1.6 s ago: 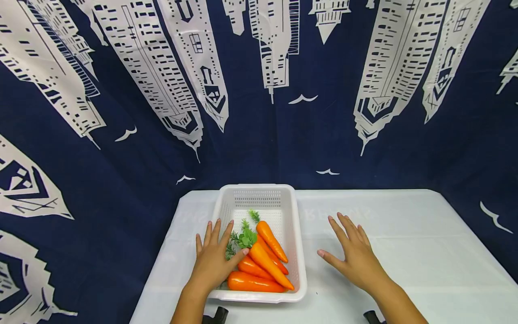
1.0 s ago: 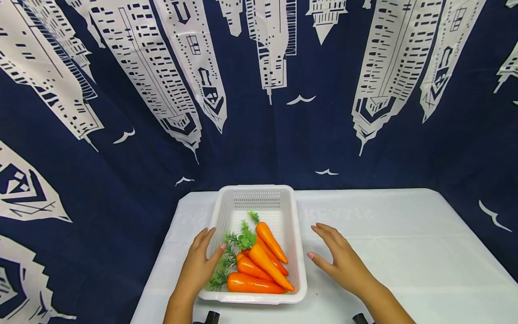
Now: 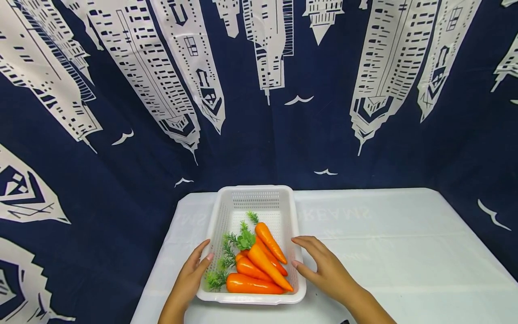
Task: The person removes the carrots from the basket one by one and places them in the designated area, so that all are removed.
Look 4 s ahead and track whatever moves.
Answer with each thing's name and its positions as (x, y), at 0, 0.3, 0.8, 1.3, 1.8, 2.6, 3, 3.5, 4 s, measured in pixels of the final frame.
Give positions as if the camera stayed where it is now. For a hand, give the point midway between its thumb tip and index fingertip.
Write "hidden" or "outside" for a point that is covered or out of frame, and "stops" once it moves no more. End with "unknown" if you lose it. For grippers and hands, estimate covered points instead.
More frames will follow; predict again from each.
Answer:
left hand: (217, 246) (216, 248) (216, 256) (216, 262) (218, 266) stops
right hand: (297, 252) (293, 255) (282, 262) (272, 267) (271, 269) (269, 260) stops

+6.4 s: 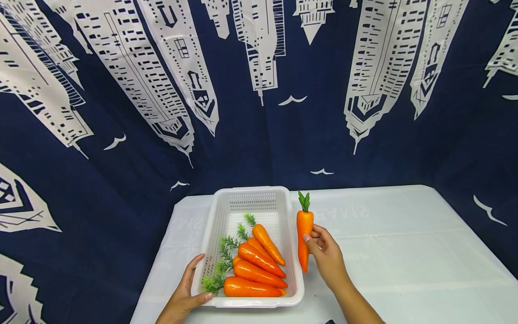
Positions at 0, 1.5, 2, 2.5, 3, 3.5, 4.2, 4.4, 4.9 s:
light orange carrot with broad leaves: (303, 238) (316, 246) (317, 249) (319, 252) (319, 253) stops
right hand: (310, 231) (324, 237) (324, 241) (325, 244) (324, 244) (324, 246) (324, 245) (324, 244) (329, 237)

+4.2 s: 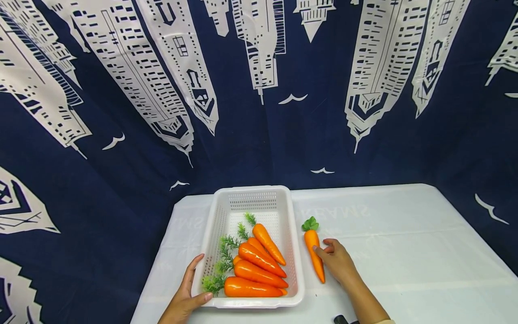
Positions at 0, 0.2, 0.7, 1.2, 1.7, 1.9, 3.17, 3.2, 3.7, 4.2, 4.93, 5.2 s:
right hand: (325, 245) (325, 244) (329, 236) (325, 232) (313, 235) (307, 239) (274, 259) (273, 259) (264, 262) (254, 265) (251, 272) (252, 272)

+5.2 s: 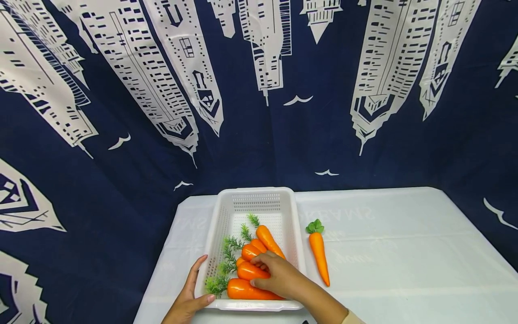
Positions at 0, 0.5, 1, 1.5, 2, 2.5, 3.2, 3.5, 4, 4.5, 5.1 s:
glossy dark orange carrot with feathery leaves: (253, 253) (253, 253) (259, 261) (259, 264) (259, 264) (258, 263) (256, 262) (256, 258) (258, 255) (260, 250) (271, 244)
right hand: (255, 274) (256, 274) (260, 261) (260, 262) (263, 263) (263, 261) (260, 259) (260, 254) (261, 253) (265, 251) (273, 242)

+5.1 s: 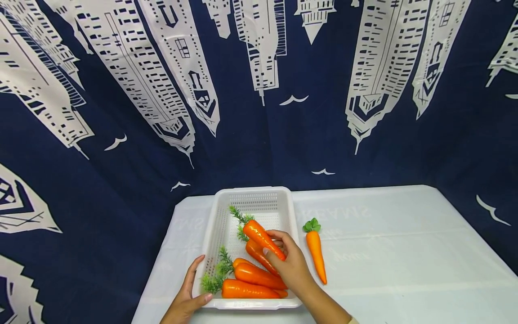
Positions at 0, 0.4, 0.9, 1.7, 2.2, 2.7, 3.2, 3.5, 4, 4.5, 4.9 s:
glossy dark orange carrot with feathery leaves: (264, 239) (272, 240) (297, 241) (321, 239) (333, 236) (337, 237) (337, 242) (339, 244) (338, 247) (336, 247) (334, 254)
right hand: (270, 241) (276, 236) (295, 231) (317, 229) (330, 229) (336, 233) (341, 239) (342, 241) (341, 246) (338, 246) (337, 248)

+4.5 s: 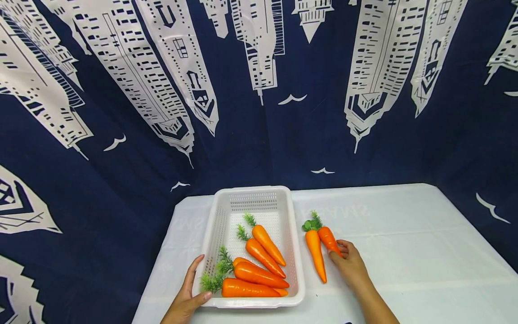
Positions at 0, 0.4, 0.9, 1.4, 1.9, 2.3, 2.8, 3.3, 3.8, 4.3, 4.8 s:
right hand: (338, 245) (337, 247) (339, 246) (341, 242) (337, 238) (329, 237) (319, 241) (306, 245) (301, 247) (291, 251) (274, 255)

